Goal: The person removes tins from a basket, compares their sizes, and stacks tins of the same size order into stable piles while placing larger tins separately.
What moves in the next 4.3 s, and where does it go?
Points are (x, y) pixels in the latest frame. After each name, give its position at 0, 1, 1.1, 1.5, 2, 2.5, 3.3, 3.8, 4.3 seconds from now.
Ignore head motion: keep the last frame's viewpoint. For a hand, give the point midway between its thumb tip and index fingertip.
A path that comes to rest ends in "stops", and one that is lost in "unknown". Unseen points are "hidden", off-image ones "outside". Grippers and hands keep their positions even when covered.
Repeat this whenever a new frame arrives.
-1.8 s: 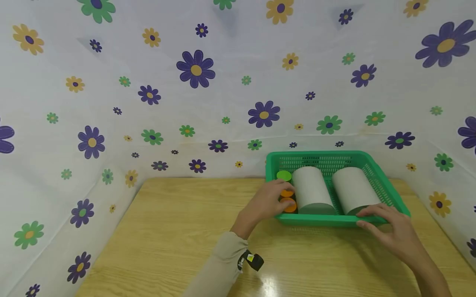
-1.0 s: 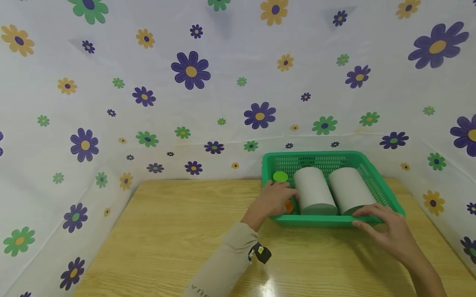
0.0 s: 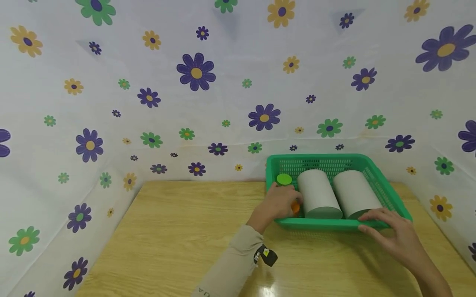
small orange tin: (295, 208) (290, 199) (290, 198) (283, 195) (270, 195) (253, 190) (239, 191) (235, 194) (230, 197)
left hand: (297, 207) (295, 197) (295, 196) (290, 194) (275, 193) (258, 188) (244, 187) (240, 192) (235, 193)

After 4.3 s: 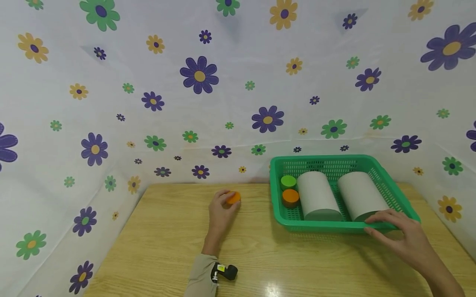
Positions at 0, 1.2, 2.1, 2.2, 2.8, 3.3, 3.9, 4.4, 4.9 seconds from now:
left hand: (239, 195) (237, 191) (241, 188) (240, 187) (251, 185) (264, 189) (281, 194) (291, 192) (297, 190)

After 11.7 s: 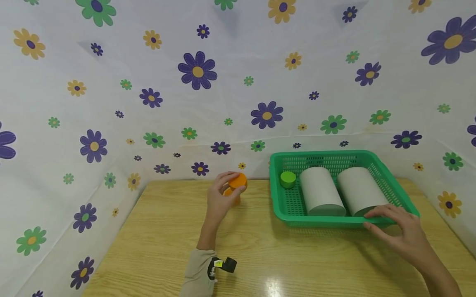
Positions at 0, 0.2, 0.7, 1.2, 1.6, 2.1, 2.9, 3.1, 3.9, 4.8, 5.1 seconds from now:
small orange tin: (238, 182) (234, 182) (231, 185) (231, 186) stops
left hand: (243, 179) (240, 180) (235, 182) (234, 184) (234, 185) (234, 187) (234, 186) (234, 184) (233, 178) (256, 177) (265, 178)

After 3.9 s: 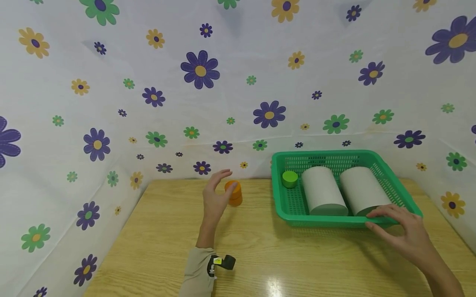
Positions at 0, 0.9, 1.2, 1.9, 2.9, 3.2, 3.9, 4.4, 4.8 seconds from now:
left hand: (235, 177) (258, 177) (268, 177) (287, 173) (295, 174) (299, 173) (297, 176) stops

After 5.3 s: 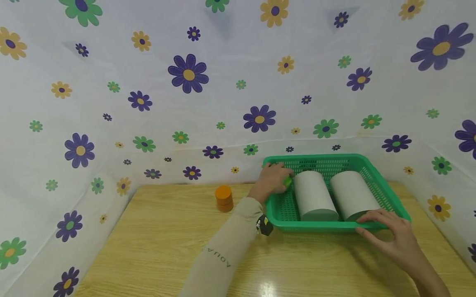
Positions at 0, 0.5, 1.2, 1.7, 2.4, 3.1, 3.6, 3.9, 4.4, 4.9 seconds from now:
small green tin: (287, 181) (286, 179) (282, 178) (277, 181) (259, 186) (243, 183) (227, 180) (223, 182) (221, 185) (221, 187)
left hand: (289, 181) (289, 180) (286, 176) (283, 179) (265, 186) (248, 183) (232, 179) (228, 181) (226, 184) (227, 185)

